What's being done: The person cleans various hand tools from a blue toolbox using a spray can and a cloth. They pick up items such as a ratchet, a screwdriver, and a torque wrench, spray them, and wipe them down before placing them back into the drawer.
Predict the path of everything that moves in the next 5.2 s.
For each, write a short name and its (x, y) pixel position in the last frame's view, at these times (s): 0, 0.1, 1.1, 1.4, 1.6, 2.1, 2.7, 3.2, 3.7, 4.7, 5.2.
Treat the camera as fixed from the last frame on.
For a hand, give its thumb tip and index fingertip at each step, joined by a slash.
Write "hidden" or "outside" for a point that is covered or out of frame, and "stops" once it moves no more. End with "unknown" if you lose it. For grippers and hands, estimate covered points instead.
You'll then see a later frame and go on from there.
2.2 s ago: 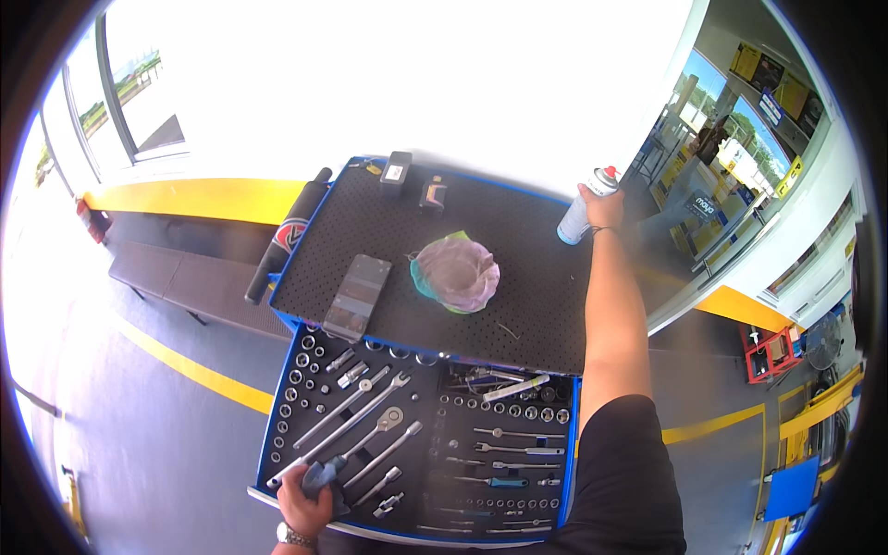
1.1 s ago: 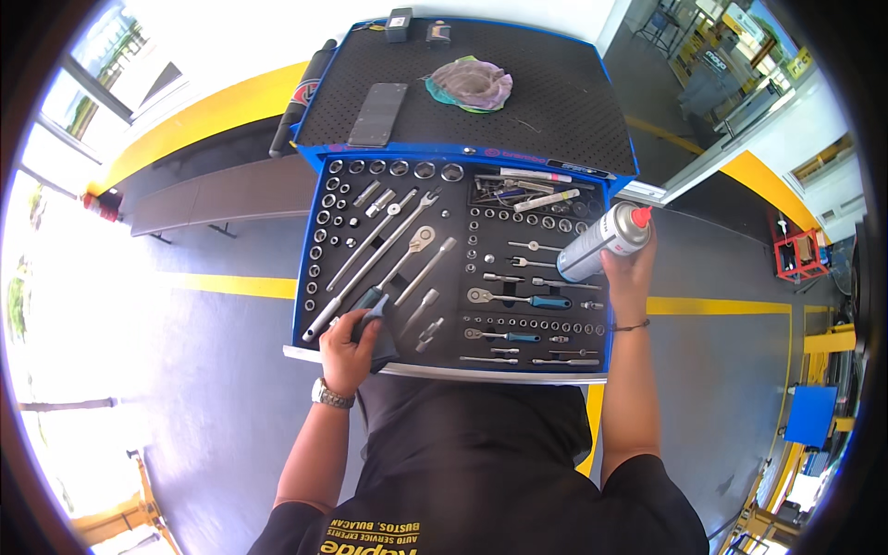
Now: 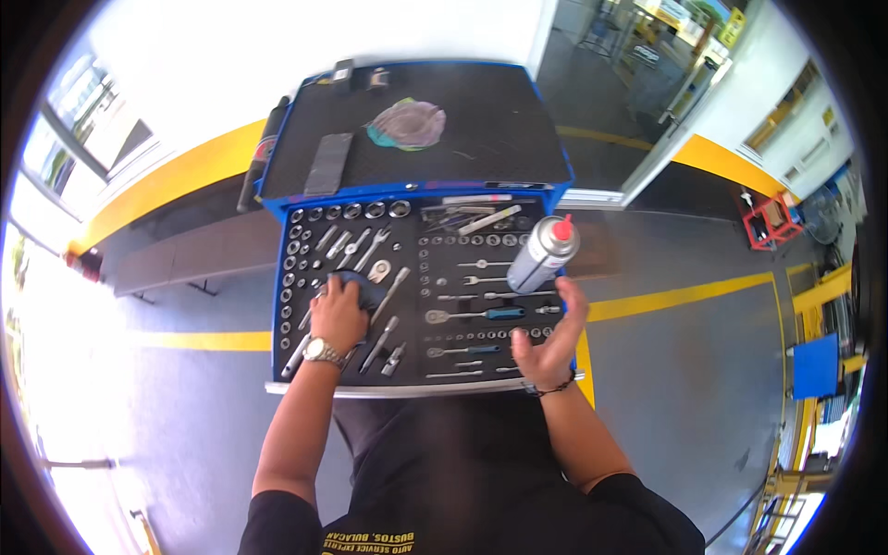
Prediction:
black and blue-grey cloth: (352, 294) (369, 284) (369, 288) (344, 287) (385, 263) (397, 294) (401, 311) (318, 337) (280, 313) (354, 339) (356, 328)
large ratchet with teal handle: (369, 284) (369, 284) (369, 284) (369, 284) (371, 278) (353, 288) (344, 314) (384, 324) (310, 377) (397, 393) (422, 390)
left hand: (368, 306)/(362, 277) (368, 305)/(363, 279) (371, 298)/(366, 270) (374, 287)/(368, 279) (377, 289)/(373, 282) (365, 281)/(367, 269) (372, 316)/(376, 276) (258, 322)/(304, 280) (268, 375)/(306, 228) (345, 341)/(360, 291) (358, 334)/(396, 290)
right hand: (529, 323)/(589, 284) (521, 333)/(574, 292) (467, 365)/(468, 345) (477, 364)/(472, 349) (490, 349)/(483, 337) (437, 359)/(426, 337) (440, 386)/(433, 363) (463, 419)/(465, 384) (471, 429)/(472, 390) (494, 436)/(494, 405) (516, 424)/(519, 387)

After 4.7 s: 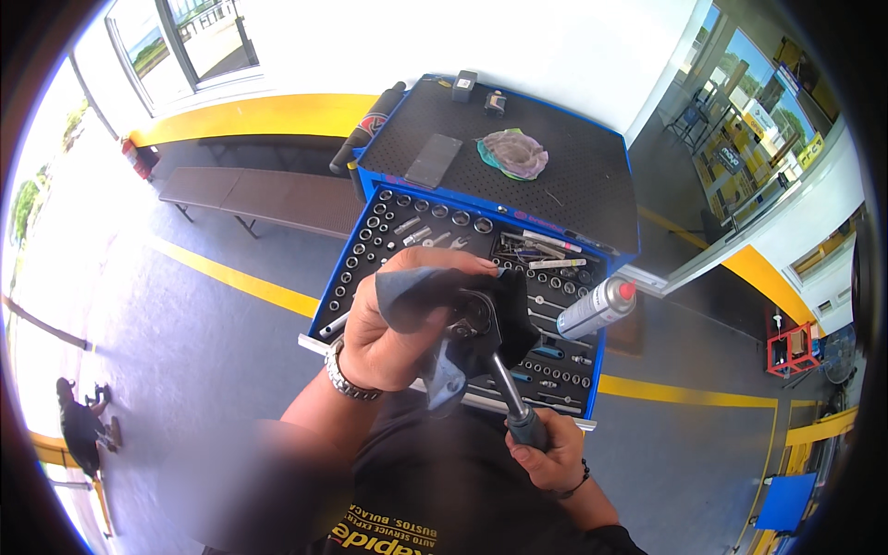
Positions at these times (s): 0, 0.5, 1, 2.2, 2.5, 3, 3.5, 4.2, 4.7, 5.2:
black and blue-grey cloth: (451, 316) (437, 312) (409, 277) (478, 384) (489, 422) (499, 420) (508, 434) (512, 414) stops
large ratchet with teal handle: (499, 364) (504, 372) (490, 362) (522, 379) (538, 372) (544, 388) (553, 406) (551, 397) (555, 402) (552, 394)
left hand: (441, 316)/(471, 278) (437, 318)/(485, 291) (414, 267)/(444, 230) (493, 394)/(517, 329) (506, 407)/(531, 358) (509, 410)/(518, 374) (516, 429)/(525, 395) (500, 421)/(518, 382) (494, 423)/(522, 383) (486, 417)/(517, 375)
right hand: (508, 451)/(513, 424) (529, 445)/(539, 414) (532, 440)/(519, 420) (512, 396)/(526, 363) (536, 375)/(560, 347) (586, 373)/(543, 374) (593, 398)/(560, 378) (600, 381)/(556, 380) (607, 365)/(560, 396) (607, 337)/(563, 373)

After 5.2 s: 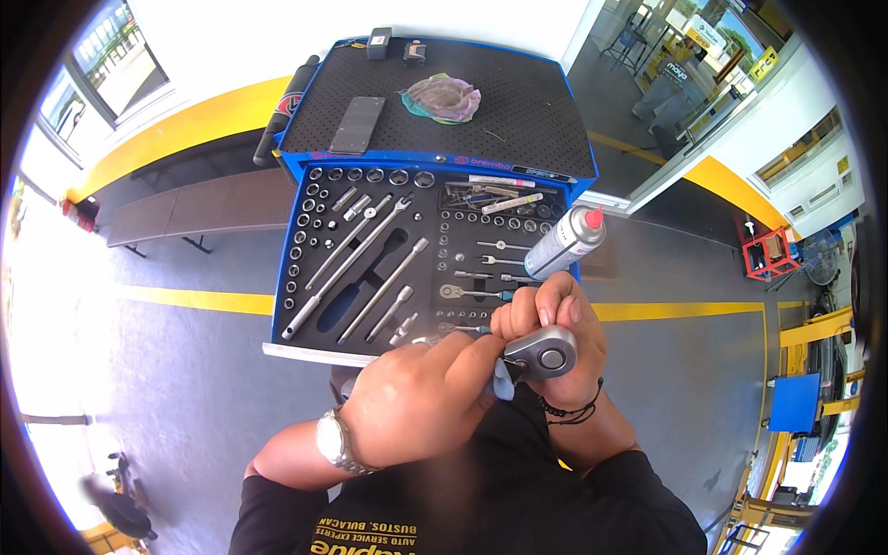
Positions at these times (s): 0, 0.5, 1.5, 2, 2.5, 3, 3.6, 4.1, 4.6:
black and blue-grey cloth: (501, 382) (492, 373) (500, 410) (501, 385) (505, 388) (458, 413) (487, 427) (417, 379) (383, 353)
large ratchet with teal handle: (534, 355) (527, 348) (535, 355) (536, 343) (537, 326) (512, 343) (524, 353) (453, 364) (403, 377)
left hand: (468, 393)/(490, 342) (458, 385)/(483, 335) (520, 402)/(511, 361) (517, 383)/(519, 342) (524, 366)/(517, 331) (473, 324)/(523, 377) (504, 368)/(537, 343) (365, 318)/(461, 295) (271, 300)/(408, 351)
right hand: (584, 280)/(541, 330) (568, 305)/(526, 336) (579, 350)/(542, 327) (588, 319)/(537, 330) (574, 308)/(553, 310) (544, 354)/(553, 305) (557, 371)/(561, 331) (481, 398)/(483, 378) (415, 408)/(406, 381)

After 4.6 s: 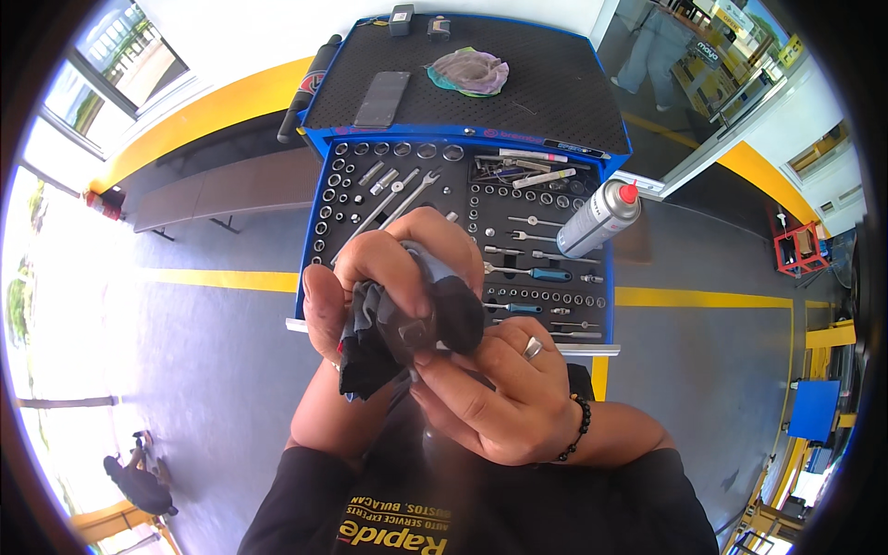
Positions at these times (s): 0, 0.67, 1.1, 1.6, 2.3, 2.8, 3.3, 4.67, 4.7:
black and blue-grey cloth: (395, 326) (386, 347) (396, 366) (397, 363) (415, 368) (417, 366) (404, 363) (471, 390) (471, 391)
large ratchet with teal handle: (419, 354) (419, 373) (429, 391) (430, 395) (433, 374) (434, 372) (431, 383) (485, 354) (486, 354)
left hand: (276, 269)/(423, 325) (271, 278)/(425, 353) (361, 298)/(434, 351) (352, 289)/(437, 357) (359, 295)/(454, 349) (366, 296)/(446, 350) (349, 297)/(437, 355) (510, 350)/(521, 328) (510, 355)/(518, 333)
right hand: (434, 389)/(423, 359) (420, 380)/(425, 350) (432, 377)/(428, 350) (442, 432)/(462, 431) (409, 442)/(433, 445) (405, 435)/(427, 439) (438, 405)/(457, 403) (535, 325)/(509, 290) (537, 319)/(511, 288)

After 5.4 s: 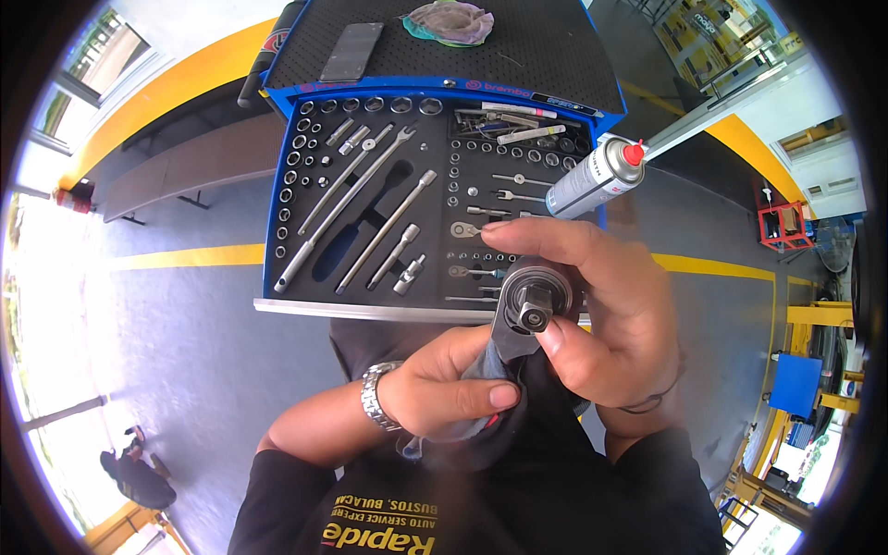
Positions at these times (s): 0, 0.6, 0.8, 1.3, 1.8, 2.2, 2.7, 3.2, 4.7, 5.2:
black and blue-grey cloth: (479, 409) (482, 411) (486, 388) (496, 391) (503, 398) (502, 413) (503, 409) (489, 394) (493, 414) (498, 415)
large ratchet with teal handle: (520, 330) (532, 337) (527, 296) (544, 293) (567, 330) (570, 347) (573, 344) (556, 306) (549, 291) (531, 292)
left hand: (503, 399)/(552, 351) (485, 406)/(515, 375) (519, 371)/(555, 311) (541, 384)/(549, 265) (553, 390)/(583, 320) (548, 407)/(579, 364) (545, 404)/(584, 343) (535, 379)/(563, 301) (544, 368)/(553, 276) (526, 366)/(528, 250)
right hand: (559, 334)/(501, 238) (561, 350)/(527, 243) (565, 310)/(562, 210) (558, 306)/(577, 270) (593, 354)/(580, 300) (601, 377)/(585, 318) (621, 372)/(588, 311) (594, 309)/(583, 258) (587, 306)/(610, 269) (565, 307)/(591, 274)

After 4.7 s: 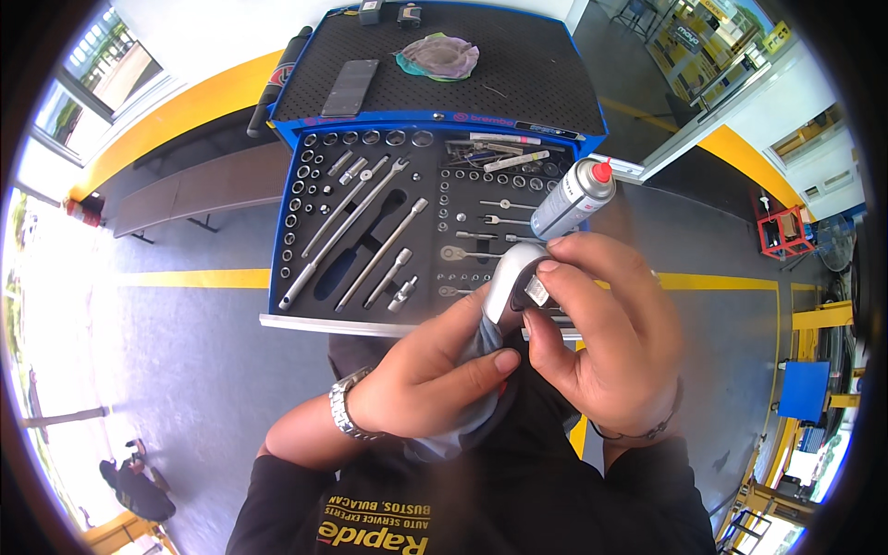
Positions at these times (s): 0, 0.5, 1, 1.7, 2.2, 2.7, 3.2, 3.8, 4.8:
black and blue-grey cloth: (465, 409) (468, 409) (470, 406) (462, 400) (462, 400) (439, 388) (433, 390) (446, 397) (453, 391)
large ratchet with teal handle: (509, 296) (492, 296) (491, 295) (481, 287) (478, 289) (477, 294) (478, 299) (495, 314) (505, 304)
left hand: (509, 366)/(520, 285) (493, 365)/(493, 262) (493, 362)/(492, 263) (484, 348)/(471, 250) (481, 350)/(471, 255) (471, 345)/(488, 270) (463, 352)/(500, 298) (467, 364)/(508, 335) (478, 340)/(542, 339)
right hand: (544, 307)/(552, 269) (522, 308)/(537, 275) (519, 308)/(537, 272) (506, 304)/(522, 255) (512, 302)/(519, 265) (503, 287)/(507, 255) (502, 293)/(504, 262) (507, 312)/(517, 272) (522, 299)/(532, 254)

